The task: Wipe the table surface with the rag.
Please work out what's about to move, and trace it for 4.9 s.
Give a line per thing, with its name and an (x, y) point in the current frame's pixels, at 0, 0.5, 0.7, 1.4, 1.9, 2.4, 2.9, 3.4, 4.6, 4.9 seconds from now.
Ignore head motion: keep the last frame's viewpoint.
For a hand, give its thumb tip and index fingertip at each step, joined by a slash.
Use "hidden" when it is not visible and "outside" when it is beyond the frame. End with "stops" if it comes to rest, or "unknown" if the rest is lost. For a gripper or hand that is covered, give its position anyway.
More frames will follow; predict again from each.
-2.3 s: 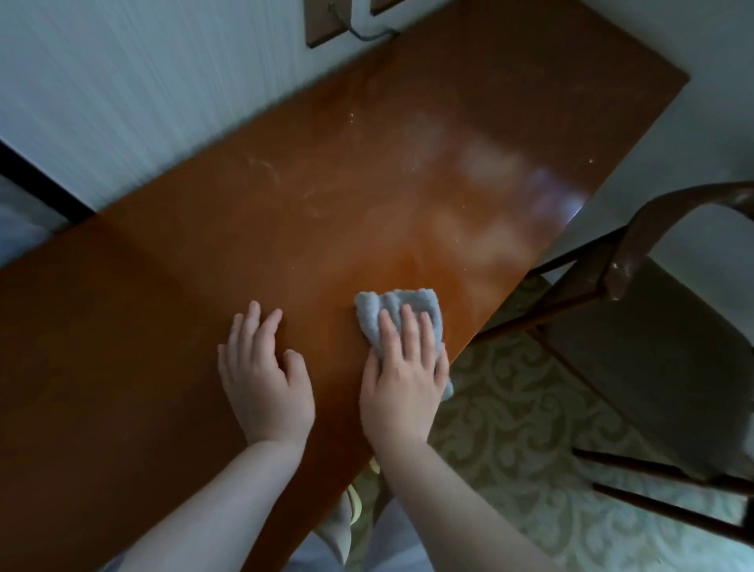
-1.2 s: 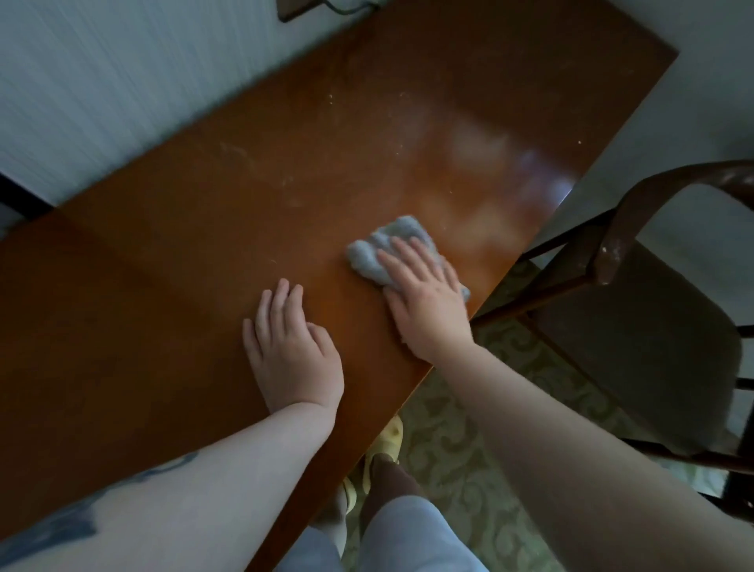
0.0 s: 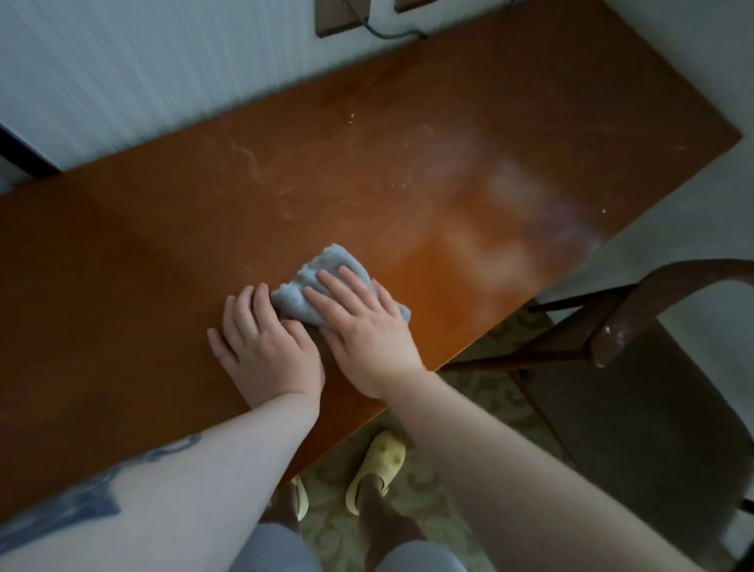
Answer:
folded gray-blue rag: (333, 294) (368, 266) (457, 286) (330, 271) (381, 254) (376, 234) (357, 188) (327, 204) (326, 243) (302, 218)
left hand: (277, 323)/(260, 294) (280, 320)/(259, 295) (282, 318)/(260, 292) (279, 318)/(262, 291) (280, 319)/(260, 293) (280, 297)/(249, 280) (278, 294)/(250, 280) (242, 277)/(194, 273) (227, 286)/(190, 266) (228, 284)/(193, 270)
right hand: (320, 322)/(308, 284) (361, 296)/(346, 259) (429, 303)/(439, 268) (331, 301)/(305, 266) (377, 286)/(360, 251) (378, 264)/(354, 231) (358, 212)/(336, 183) (329, 234)/(302, 206) (323, 276)/(303, 239) (305, 245)/(282, 212)

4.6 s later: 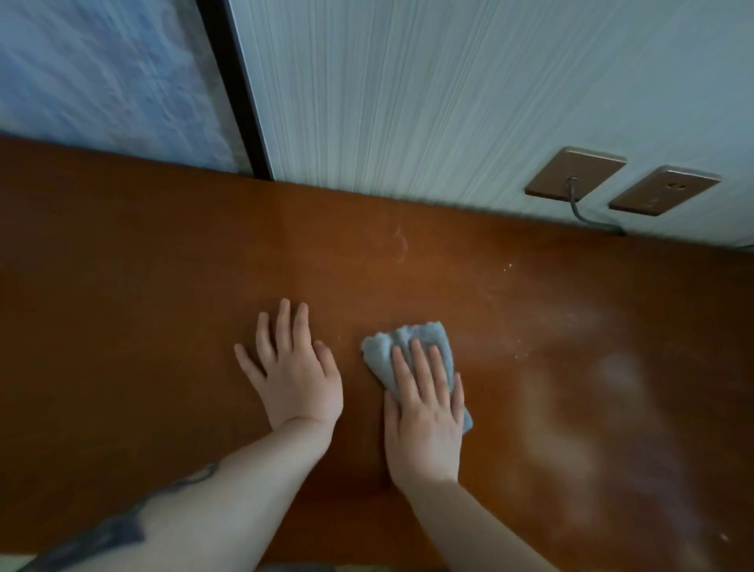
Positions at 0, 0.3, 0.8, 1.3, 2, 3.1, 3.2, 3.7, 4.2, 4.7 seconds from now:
folded gray-blue rag: (415, 364) (410, 328) (465, 359) (472, 396) (544, 431) (444, 404) (477, 391) (466, 342) (401, 303) (361, 282)
left hand: (315, 342)/(301, 306) (317, 341)/(301, 309) (316, 343)/(302, 311) (338, 359)/(339, 317) (405, 387)/(409, 355) (402, 378)/(405, 348) (389, 364)/(393, 333) (334, 323)/(316, 295) (339, 321)/(318, 292) (334, 323)/(314, 298)
right hand: (393, 392)/(398, 346) (397, 352)/(397, 311) (435, 368)/(455, 334) (442, 401)/(463, 367) (518, 437)/(542, 409) (410, 429)/(412, 382) (456, 413)/(465, 370) (444, 363)/(448, 324) (392, 332)/(384, 291) (359, 315)/(335, 284)

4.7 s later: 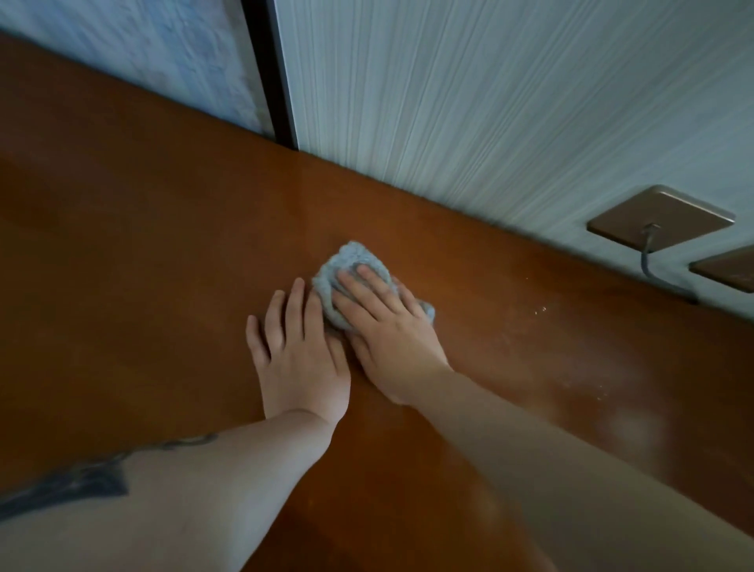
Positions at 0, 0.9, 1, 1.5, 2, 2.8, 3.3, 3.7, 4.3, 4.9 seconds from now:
folded gray-blue rag: (364, 289) (357, 309) (386, 305) (327, 407) (348, 466) (361, 472) (380, 470) (414, 471) (499, 511) (440, 468)
left hand: (322, 329)/(308, 294) (304, 335)/(308, 294) (279, 338)/(297, 299) (270, 354)/(287, 313) (279, 433)/(308, 396) (282, 442)/(315, 394) (282, 439)/(314, 394) (285, 443)/(312, 399) (386, 442)/(389, 391) (380, 446)/(366, 392)
right hand: (352, 326)/(334, 284) (330, 336)/(326, 288) (365, 334)/(368, 287) (289, 423)/(318, 378) (311, 478)/(341, 436) (319, 482)/(352, 441) (341, 482)/(374, 440) (376, 485)/(401, 435) (451, 532)/(471, 476) (420, 526)/(417, 457)

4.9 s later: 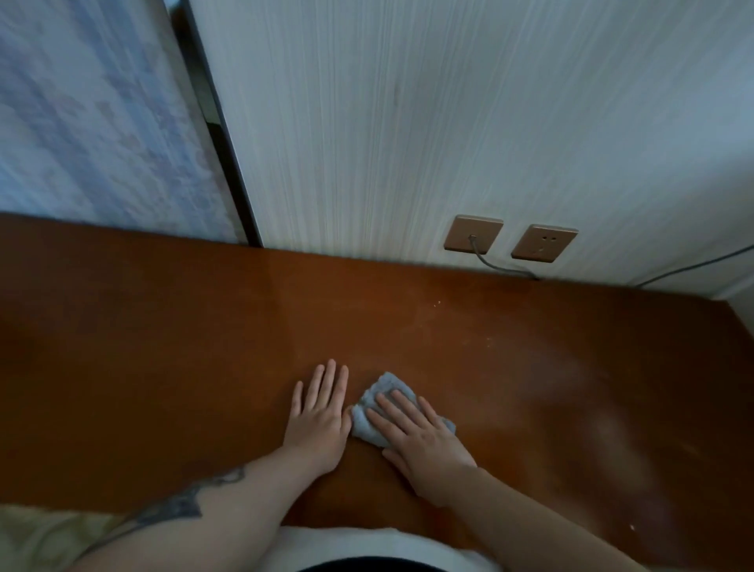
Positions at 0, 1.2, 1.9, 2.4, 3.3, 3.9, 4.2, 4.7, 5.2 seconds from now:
folded gray-blue rag: (395, 413) (412, 408) (441, 337) (458, 356) (452, 342) (407, 323) (416, 332) (382, 300) (373, 271)
left hand: (350, 407)/(337, 384) (359, 405)/(339, 365) (373, 365)/(349, 330) (383, 364)/(361, 360) (382, 339)/(350, 310) (390, 346)/(353, 311) (373, 340)/(353, 327) (371, 339)/(350, 330) (370, 340)/(345, 326)
right hand: (389, 454)/(379, 414) (406, 430)/(391, 388) (433, 352)/(430, 313) (441, 370)/(442, 338) (446, 358)/(432, 328) (412, 338)/(391, 310) (415, 356)/(399, 332) (382, 320)/(361, 301) (374, 287)/(358, 264)

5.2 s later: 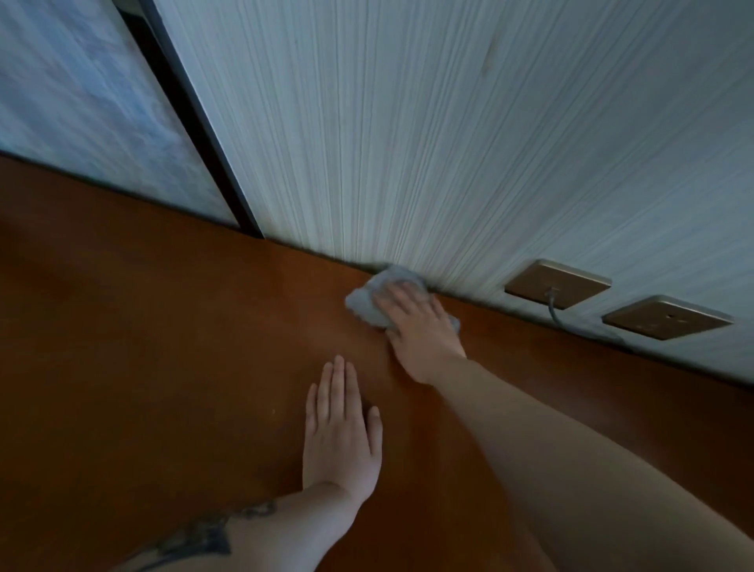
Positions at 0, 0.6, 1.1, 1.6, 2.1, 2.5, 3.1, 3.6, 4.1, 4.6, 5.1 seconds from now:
folded gray-blue rag: (396, 300) (428, 414) (427, 488) (460, 545) outside outside outside outside outside outside outside
left hand: (370, 405)/(344, 370) (371, 411)/(364, 373) (383, 489)/(405, 447) (403, 497)/(412, 445) (395, 492)/(415, 458) outside/(478, 569) outside/(521, 562) outside/(515, 562) outside/(515, 563) stops
right hand: (392, 322)/(377, 285) (404, 435)/(408, 389) (381, 516)/(390, 457) (429, 567)/(450, 517) outside outside outside outside outside outside outside

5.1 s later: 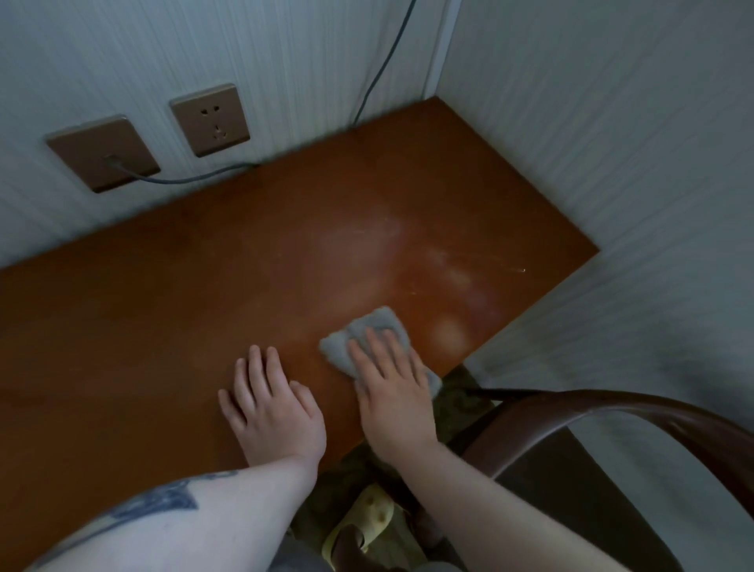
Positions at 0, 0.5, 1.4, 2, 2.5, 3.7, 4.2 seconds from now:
folded gray-blue rag: (376, 350) (353, 343) (335, 325) (362, 371) (284, 380) (394, 367) (351, 367)
left hand: (288, 386)/(270, 358) (291, 385)/(270, 358) (284, 383)/(269, 355) (203, 374)/(185, 335) (189, 379)/(183, 344) stops
right hand: (361, 374)/(354, 338) (349, 369)/(331, 336) (330, 354)/(313, 323) (330, 383)/(341, 342) (253, 408)/(258, 367) (368, 374)/(387, 342) (322, 377)/(340, 342)

